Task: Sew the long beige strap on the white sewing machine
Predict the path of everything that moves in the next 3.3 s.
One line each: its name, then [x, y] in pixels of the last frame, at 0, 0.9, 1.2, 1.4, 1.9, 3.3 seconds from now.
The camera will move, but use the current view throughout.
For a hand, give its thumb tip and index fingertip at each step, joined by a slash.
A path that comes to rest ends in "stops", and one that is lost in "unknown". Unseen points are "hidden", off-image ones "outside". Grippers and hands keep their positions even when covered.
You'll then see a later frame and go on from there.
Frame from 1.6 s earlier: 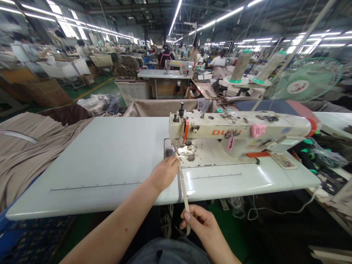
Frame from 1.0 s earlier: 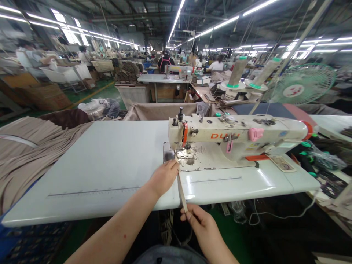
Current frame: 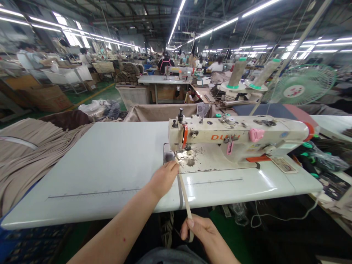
right hand: [188, 217]/[183, 240] [185, 219]/[185, 214] [184, 214]/[183, 222] [183, 213]/[179, 214] [189, 208]/[183, 229] unknown

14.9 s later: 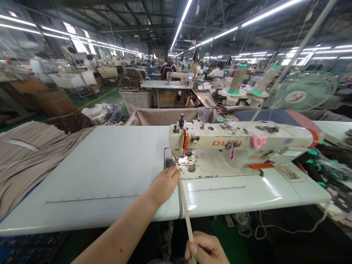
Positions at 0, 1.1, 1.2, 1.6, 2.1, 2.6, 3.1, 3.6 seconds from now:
right hand: [188, 243]/[185, 261] [188, 243]/[184, 261] [188, 244]/[184, 262] [188, 229]/[182, 234] [188, 239]/[184, 254] [188, 242]/[184, 260] [189, 243]/[183, 263] [188, 249]/[186, 251]

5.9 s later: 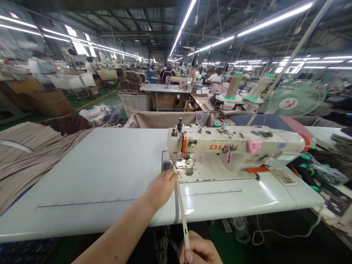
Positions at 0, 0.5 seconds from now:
long beige strap: [182, 208] [183, 198]
right hand: [184, 256]/[179, 263] [181, 225]/[179, 222]

